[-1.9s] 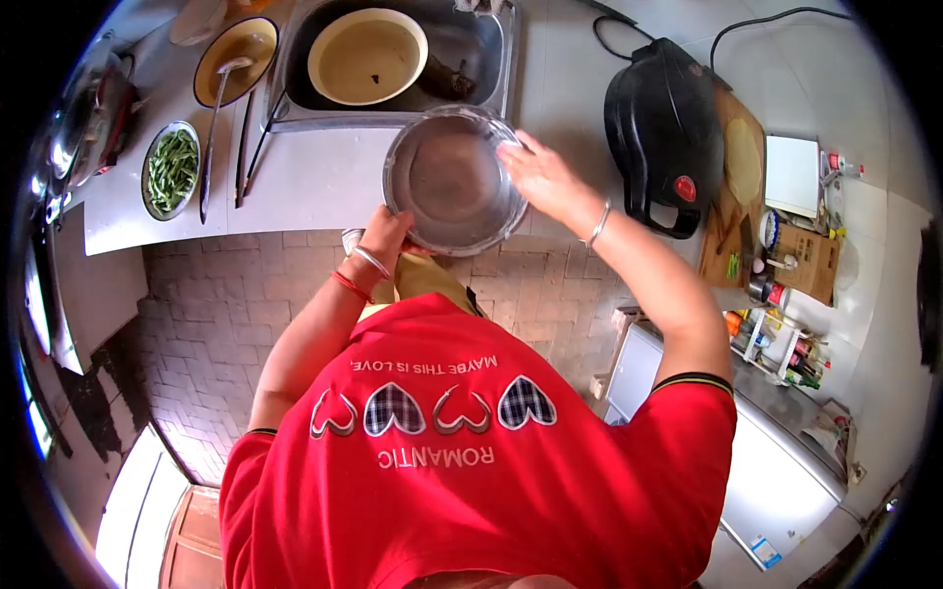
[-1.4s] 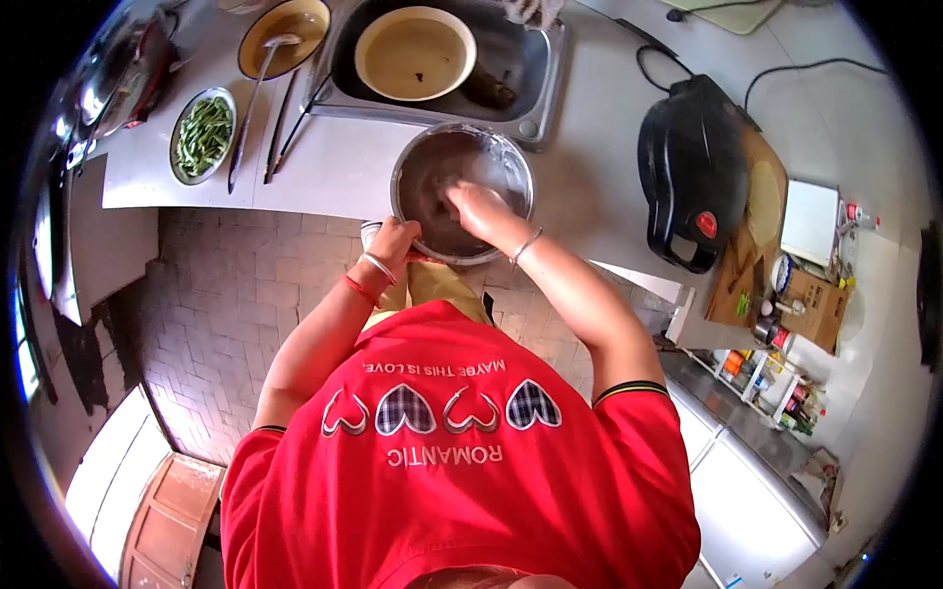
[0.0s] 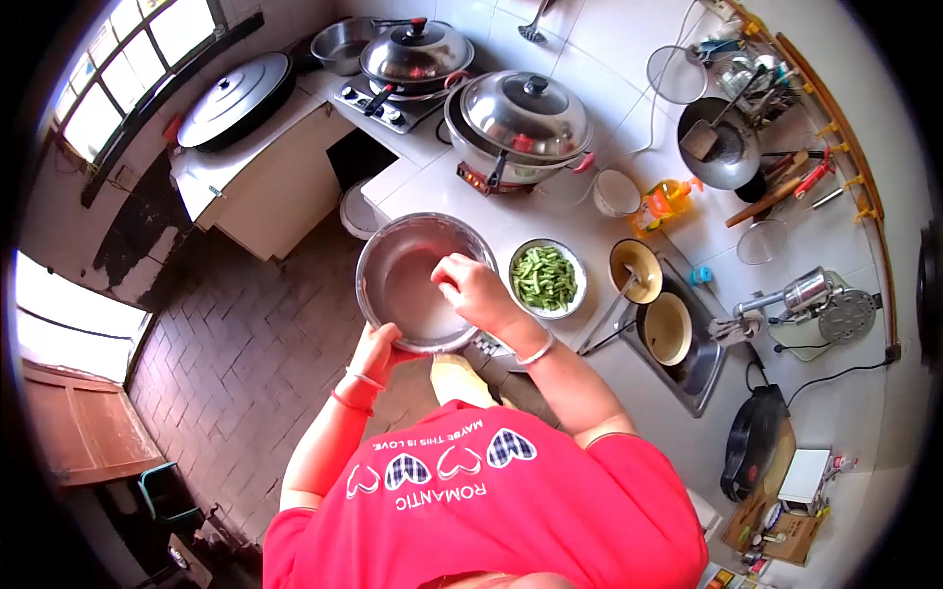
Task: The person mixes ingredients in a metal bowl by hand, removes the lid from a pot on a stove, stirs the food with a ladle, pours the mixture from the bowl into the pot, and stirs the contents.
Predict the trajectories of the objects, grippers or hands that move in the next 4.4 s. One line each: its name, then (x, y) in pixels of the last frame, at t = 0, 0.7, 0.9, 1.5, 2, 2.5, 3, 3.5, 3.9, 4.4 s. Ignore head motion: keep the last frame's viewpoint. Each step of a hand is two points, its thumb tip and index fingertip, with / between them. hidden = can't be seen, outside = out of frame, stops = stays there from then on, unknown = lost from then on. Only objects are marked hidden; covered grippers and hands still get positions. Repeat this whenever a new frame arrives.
stainless steel mixing bowl: (427, 283) (437, 212) (456, 208) (463, 210) (469, 230) (463, 243) (542, 254) (588, 130) (547, 118) (587, 125)
domed steel lid with black knob: (526, 115) (526, 115) (526, 115) (526, 115) (529, 116) (530, 123) (543, 83) (518, 50) (522, 60) (543, 73)
left hand: (400, 332)/(410, 311) (416, 233)/(428, 242) (437, 237)/(447, 251) (436, 94)/(434, 98) (542, 83)/(560, 60) (545, 87)/(566, 68) (529, 29)/(548, 7) outside (481, 4)/outside (518, 16)/outside
right hand: (441, 283)/(440, 281) (459, 242)/(462, 234) (472, 233)/(477, 230) (478, 256)/(484, 254) (463, 265)/(458, 270) (459, 279)/(462, 279) (562, 313)/(561, 315) (625, 141)/(626, 154) (575, 93)/(586, 81) (615, 134)/(629, 141)

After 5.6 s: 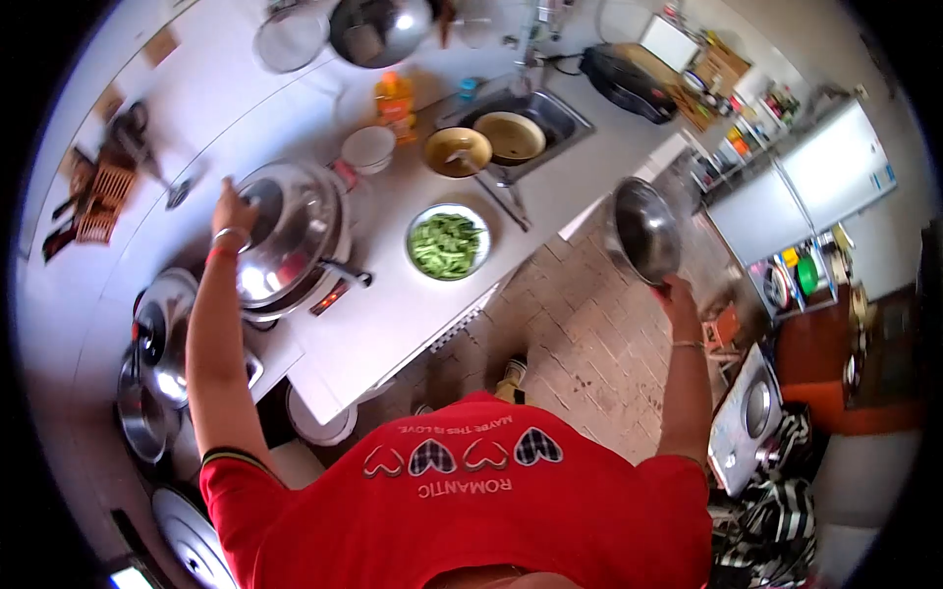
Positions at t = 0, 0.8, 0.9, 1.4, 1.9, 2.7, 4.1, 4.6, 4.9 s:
stainless steel mixing bowl: (644, 231) (588, 167) stops
domed steel lid with black knob: (280, 233) (236, 367) (254, 426) (350, 540) (336, 529) (335, 520) (208, 308) (270, 212) (270, 209)
metal spatula with black handle: (330, 265) (330, 265) (330, 265) (305, 260) (307, 225) (298, 259) (341, 267) stops
left hand: (254, 200)/(232, 180) (195, 396)/(150, 391) (232, 469)/(184, 472) (342, 561)/(313, 574) (326, 553)/(303, 564) (328, 547)/(303, 559) (172, 312)/(146, 284) (247, 194)/(231, 170) (239, 187)/(228, 171)
right hand: (666, 274)/(658, 272) (613, 194)/(610, 200) (613, 190)/(615, 190) (344, 298)/(327, 265) (345, 222)/(327, 218) (331, 246)/(315, 242) (384, 285)/(372, 257) (556, 303)/(557, 287) (581, 302)/(578, 289)

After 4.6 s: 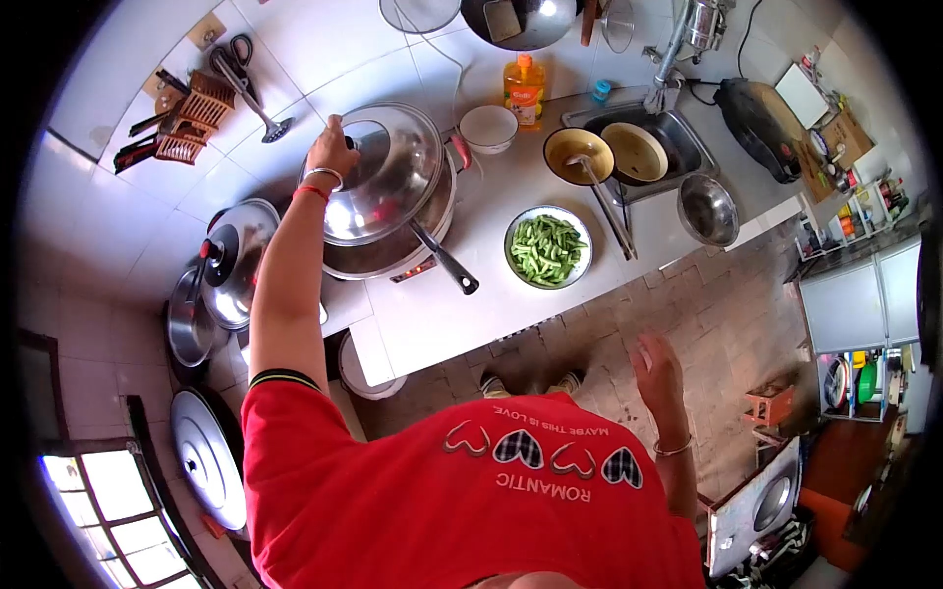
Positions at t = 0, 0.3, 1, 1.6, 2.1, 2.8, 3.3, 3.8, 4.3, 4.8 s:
yellow enamel bowl with dark rim: (578, 156) (578, 156) (578, 156) (578, 156) (578, 156) (578, 159) (633, 138) (649, 135) (684, 170) (718, 173)
long steel ladle: (604, 203) (604, 203) (604, 203) (604, 203) (604, 203) (606, 184) (735, 155) (755, 182) (738, 216) (730, 219)
left hand: (351, 150)/(337, 122) (344, 140)/(334, 121) (345, 162)/(329, 139) (497, 136)/(491, 105) (624, 240)/(615, 236) (575, 185)/(577, 186) (625, 149)/(622, 147) (643, 144)/(637, 142) (669, 183)/(660, 170) (702, 184)/(698, 164)
right hand: (638, 353)/(644, 337) (661, 357)/(662, 342) (658, 349)/(656, 340) (718, 356)/(718, 349) (719, 281)/(715, 276) (636, 205)/(638, 203) (751, 185)/(749, 192) (775, 212)/(771, 222) (761, 230)/(762, 242) (745, 224)/(748, 233)

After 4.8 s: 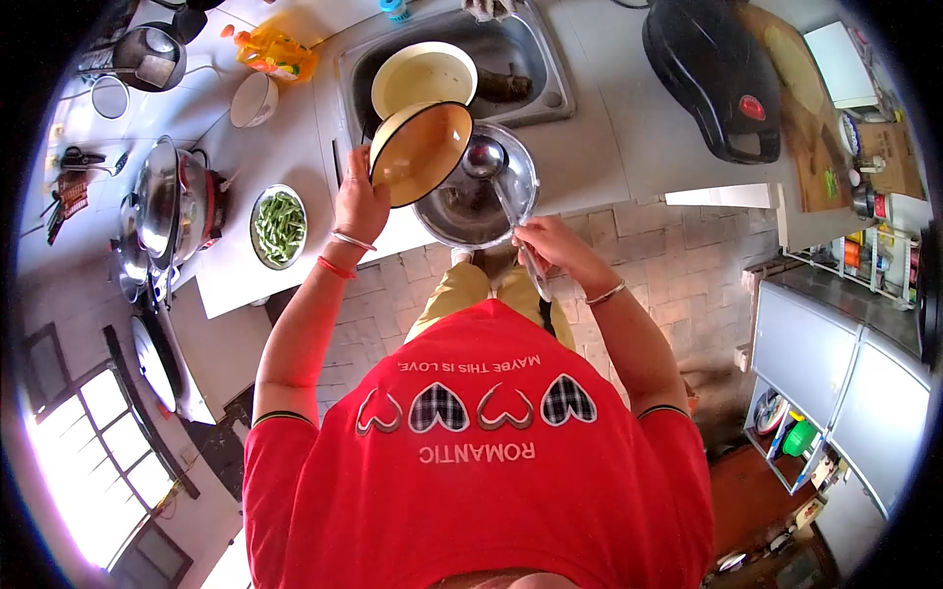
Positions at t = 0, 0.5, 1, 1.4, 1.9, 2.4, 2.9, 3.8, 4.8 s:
yellow enamel bowl with dark rim: (421, 153) (442, 157) (310, 125) (301, 118) stops
long steel ladle: (508, 209) (512, 211) (511, 199) (479, 202) (444, 218) (443, 212) (453, 209) (435, 211) (452, 227)
left hand: (377, 178)/(370, 148) (389, 193)/(380, 155) (313, 156)/(319, 146) (286, 142)/(308, 140) (435, 232)/(451, 229) (446, 242)/(442, 232) (445, 244)/(445, 232) (425, 263)/(419, 245) (440, 278)/(439, 254)
right hand: (515, 230)/(521, 245) (520, 220)/(521, 227) (523, 217)/(528, 221) (480, 210)/(484, 216) (452, 207)/(455, 215) (461, 193)/(460, 195) (451, 179)/(448, 186) (482, 159)/(489, 152) (449, 190)/(446, 176)

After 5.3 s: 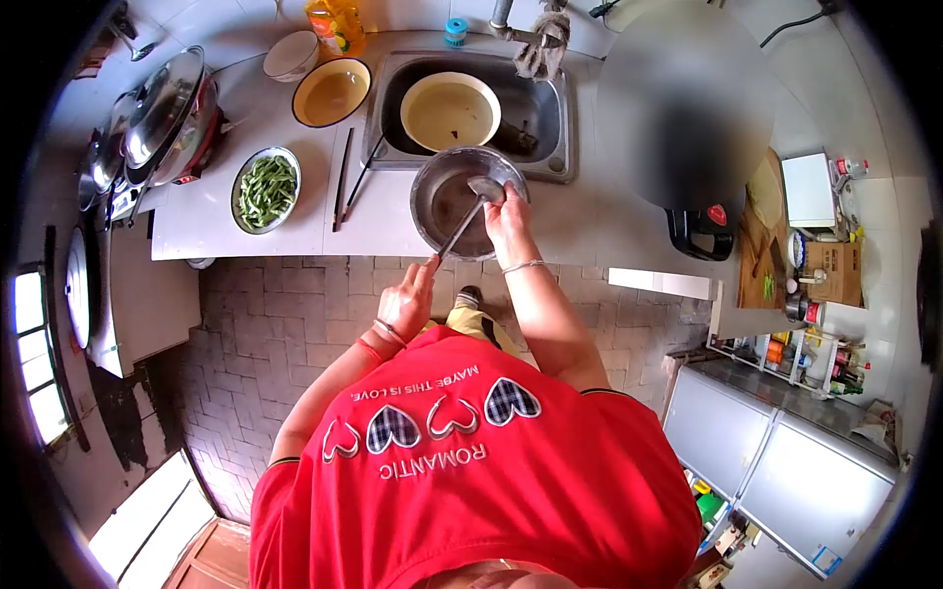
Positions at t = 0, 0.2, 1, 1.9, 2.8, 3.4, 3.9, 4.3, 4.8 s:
stainless steel mixing bowl: (469, 203) (469, 203) (469, 203) (468, 200) (429, 184) (410, 208) (404, 220) (417, 233) (395, 215)
long steel ladle: (460, 230) (462, 226) hidden (603, 183) stops
left hand: (428, 284)/(434, 259) (440, 274)/(445, 249) (456, 284)/(448, 256) (441, 235)/(449, 236) (407, 214)/(418, 207) (397, 241)/(406, 231) (389, 267)/(402, 251) (401, 275)/(413, 261) (392, 259)/(381, 238)
right hand: (510, 180)/(500, 176) (480, 191)/(472, 189) (477, 188)/(467, 192) (595, 153)/(599, 145) (432, 251)/(424, 234) (446, 269)/(448, 257) (449, 230)/(449, 228) (396, 254)/(394, 243) (449, 224)/(443, 217)

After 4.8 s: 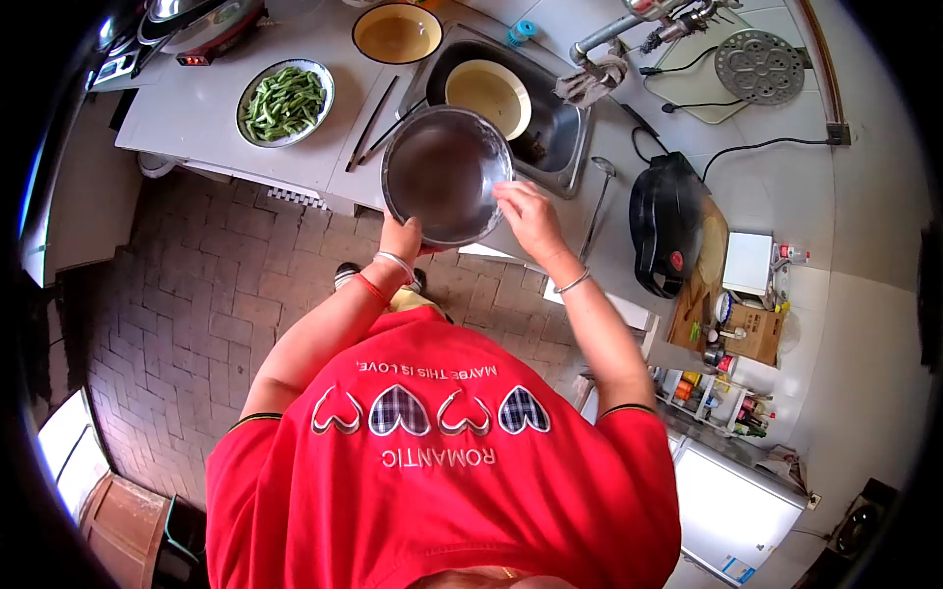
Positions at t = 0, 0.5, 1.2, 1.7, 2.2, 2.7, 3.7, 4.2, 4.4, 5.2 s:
stainless steel mixing bowl: (446, 175) (445, 164) (293, 288) (260, 383) (236, 437) (220, 440) (219, 416) (216, 427) stops
left hand: (420, 217)/(410, 194) (428, 222)/(416, 193) (324, 338)/(296, 328) (297, 409)/(280, 406) (261, 463)/(257, 451) (247, 459)/(246, 449) (244, 448)/(238, 434) (231, 458)/(232, 445) (237, 456)/(234, 443) (244, 463)/(236, 446)
right hand: (503, 202)/(500, 193) (484, 218)/(492, 213) (340, 269)/(346, 255) (286, 369)/(288, 355) (232, 415)/(228, 405) (220, 427)/(214, 424) (230, 462)/(227, 467) (222, 452)/(211, 456) (206, 444)/(192, 439) (213, 433)/(209, 430)

